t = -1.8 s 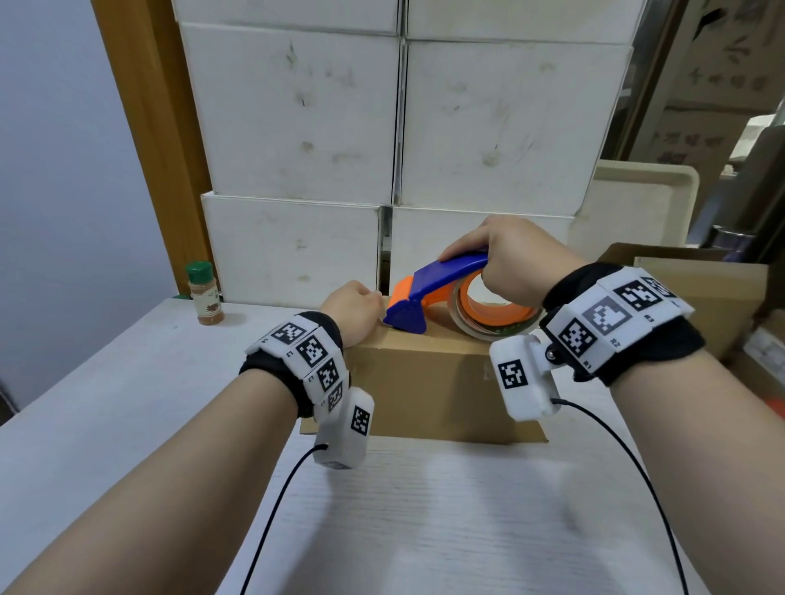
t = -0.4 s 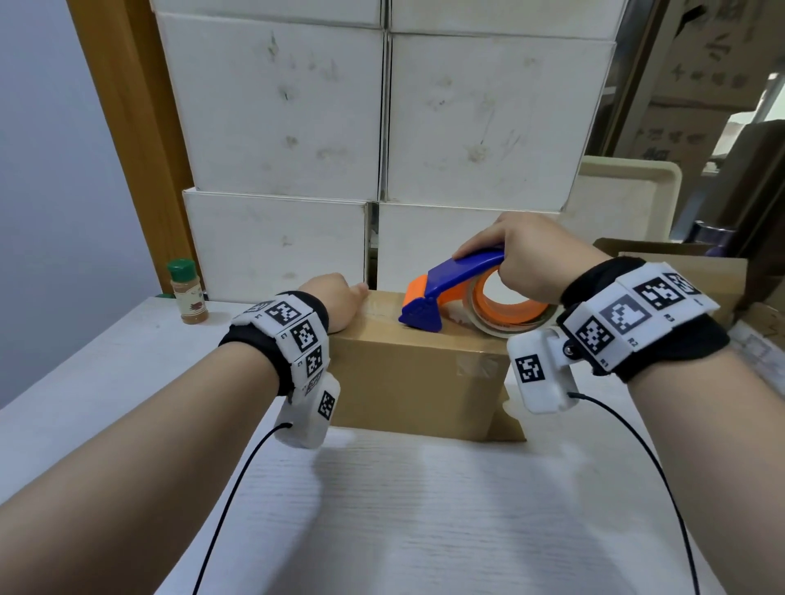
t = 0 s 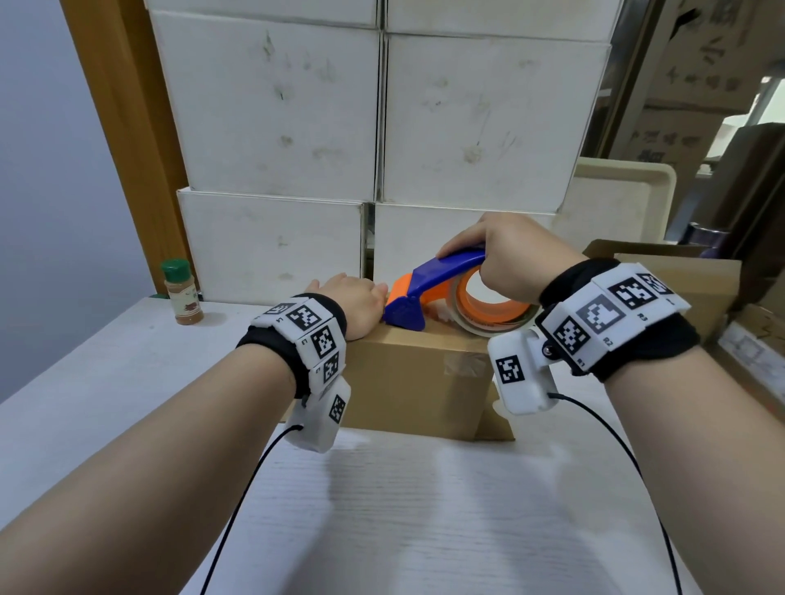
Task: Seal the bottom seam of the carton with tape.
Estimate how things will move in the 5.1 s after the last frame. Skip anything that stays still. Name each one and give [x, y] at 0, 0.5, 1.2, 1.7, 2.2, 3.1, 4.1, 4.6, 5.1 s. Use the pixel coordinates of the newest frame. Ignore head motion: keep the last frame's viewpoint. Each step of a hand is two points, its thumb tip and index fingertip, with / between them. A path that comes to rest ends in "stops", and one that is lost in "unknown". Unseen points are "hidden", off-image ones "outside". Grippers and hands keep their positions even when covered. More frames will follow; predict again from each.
brown cardboard carton: [399, 371] [389, 369] [387, 370] [384, 369] [375, 368] [339, 367] [356, 378] [366, 367] [325, 369]
blue and orange tape dispenser: [456, 291] [441, 286] [444, 291] [467, 290] [470, 297] [421, 298] [431, 299] [475, 298] [441, 306]
left hand: [372, 289]/[373, 307] [363, 301]/[367, 297] [376, 281]/[372, 268] [405, 301]/[372, 301] [378, 287]/[360, 295] [366, 259]/[342, 293] [402, 285]/[387, 303] [431, 283]/[374, 311] [362, 288]/[329, 300]
right hand: [497, 251]/[436, 249] [472, 257]/[418, 240] [472, 251]/[420, 252] [486, 244]/[438, 253] [510, 256]/[456, 264] [441, 255]/[405, 263] [449, 260]/[411, 264] [499, 257]/[460, 265] [468, 268]/[429, 260]

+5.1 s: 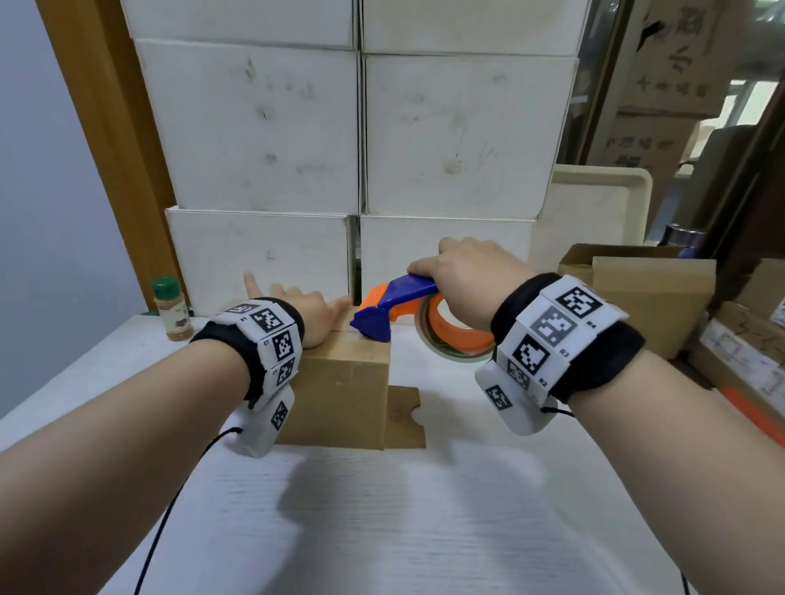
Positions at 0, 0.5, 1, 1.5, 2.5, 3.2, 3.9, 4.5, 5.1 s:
brown cardboard carton: [313, 380] [310, 356] [301, 352] [321, 382] [328, 363] [328, 366] [286, 375] stops
blue and orange tape dispenser: [422, 314] [411, 319] [414, 323] [416, 318] [441, 331] [409, 355] [424, 347] [430, 350] [451, 351]
left hand: [346, 299]/[316, 312] [373, 289]/[360, 310] [362, 279]/[361, 318] [371, 309]/[362, 315] [402, 321]/[348, 340] [390, 335]/[358, 331] [389, 331]/[356, 324] [389, 332]/[355, 324] [389, 295]/[352, 314]
right hand: [446, 277]/[409, 270] [436, 305]/[397, 276] [441, 305]/[391, 275] [439, 290]/[386, 270] [447, 294]/[419, 301] [429, 330]/[417, 325] [458, 332]/[456, 340] [456, 348]/[461, 353] [404, 294]/[401, 275]

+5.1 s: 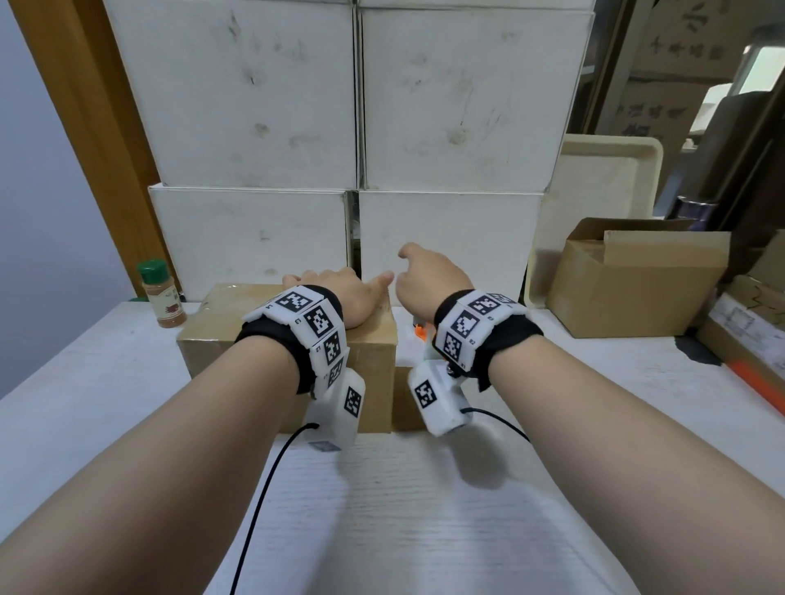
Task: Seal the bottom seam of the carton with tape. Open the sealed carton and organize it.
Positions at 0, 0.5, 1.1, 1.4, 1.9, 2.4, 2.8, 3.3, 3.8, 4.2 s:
brown cardboard carton: [290, 358] [289, 356] [289, 357] [291, 355] [295, 357] [360, 366] [365, 369] [363, 367] stops
left hand: [394, 275]/[353, 296] [368, 273]/[349, 295] [366, 278]/[353, 292] [367, 282]/[355, 287] [347, 277]/[347, 288] [371, 293]/[307, 304] [334, 290]/[311, 308] [313, 302]/[311, 311] [324, 287]/[300, 318] [309, 289]/[286, 311]
right hand: [409, 274]/[405, 254] [383, 276]/[365, 285] [394, 291]/[388, 283] [390, 258]/[378, 268] [366, 293]/[361, 281] [387, 287]/[401, 297] [404, 305]/[392, 283] [421, 293]/[418, 296] [423, 281]/[421, 294] [427, 284]/[432, 297]

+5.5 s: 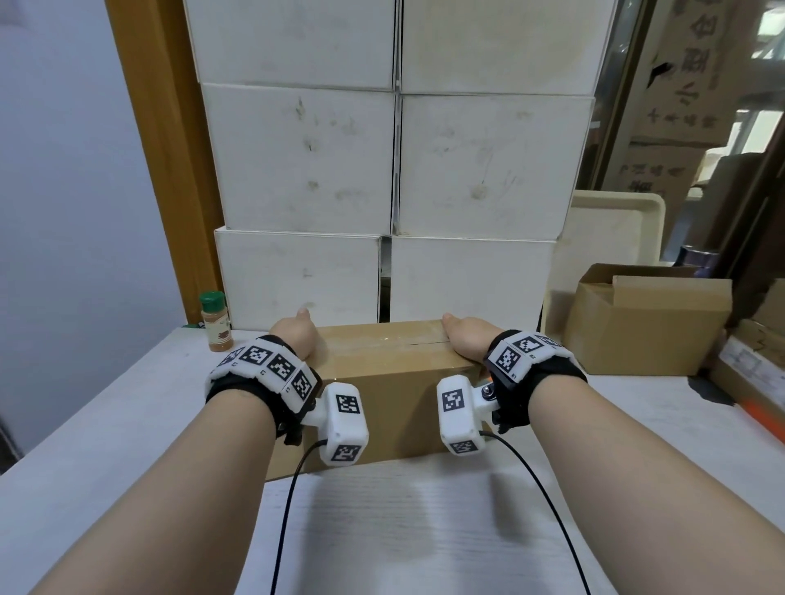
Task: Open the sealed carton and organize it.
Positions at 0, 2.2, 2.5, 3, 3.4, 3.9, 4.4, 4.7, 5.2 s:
brown cardboard carton: [386, 390] [397, 384] [390, 351] [396, 325] [400, 324] [390, 331] [382, 334] [383, 364] [378, 370]
left hand: [301, 314]/[288, 334] [322, 378]/[318, 381] [327, 373]/[338, 383] unknown
right hand: [464, 320]/[463, 334] [437, 281]/[447, 303] [427, 242]/[440, 268] [412, 202]/[418, 225] [404, 185]/[399, 211] [405, 213]/[417, 242] [437, 279]/[452, 316] [459, 282]/[467, 342] [379, 344]/[400, 319]

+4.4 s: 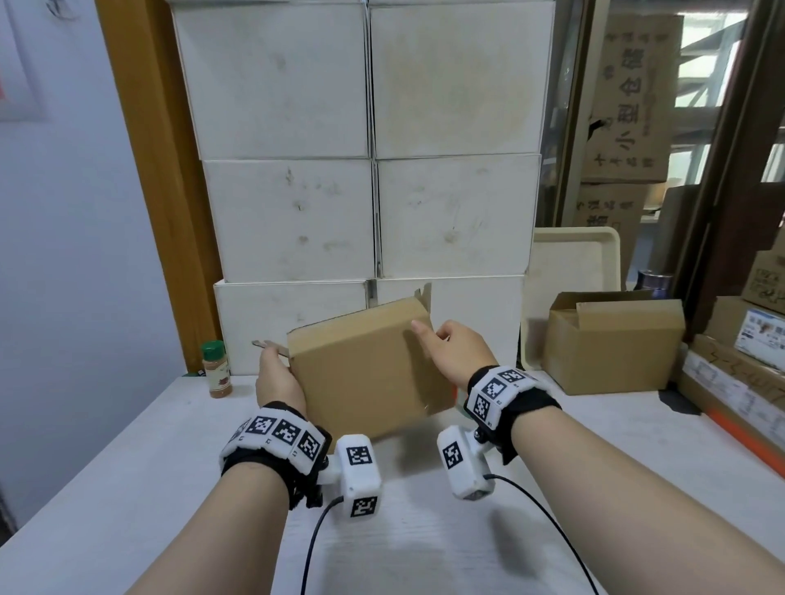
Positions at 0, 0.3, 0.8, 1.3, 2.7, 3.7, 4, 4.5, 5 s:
brown cardboard carton: [370, 371] [373, 398] [368, 404] [383, 382] [388, 393] stops
left hand: [283, 348]/[300, 363] [280, 341]/[281, 364] [289, 345]/[281, 365] [301, 361]/[303, 337] [321, 347]/[326, 329] [354, 338]/[350, 314] [328, 311]/[322, 314] [314, 311]/[318, 320] [323, 318]/[334, 324]
right hand: [415, 319]/[433, 350] [436, 320]/[447, 372] [367, 380]/[387, 356] [353, 345]/[373, 332] [457, 327]/[453, 318] [427, 353]/[444, 325] [417, 319]/[447, 322] [434, 295]/[447, 319] [431, 309]/[441, 320]

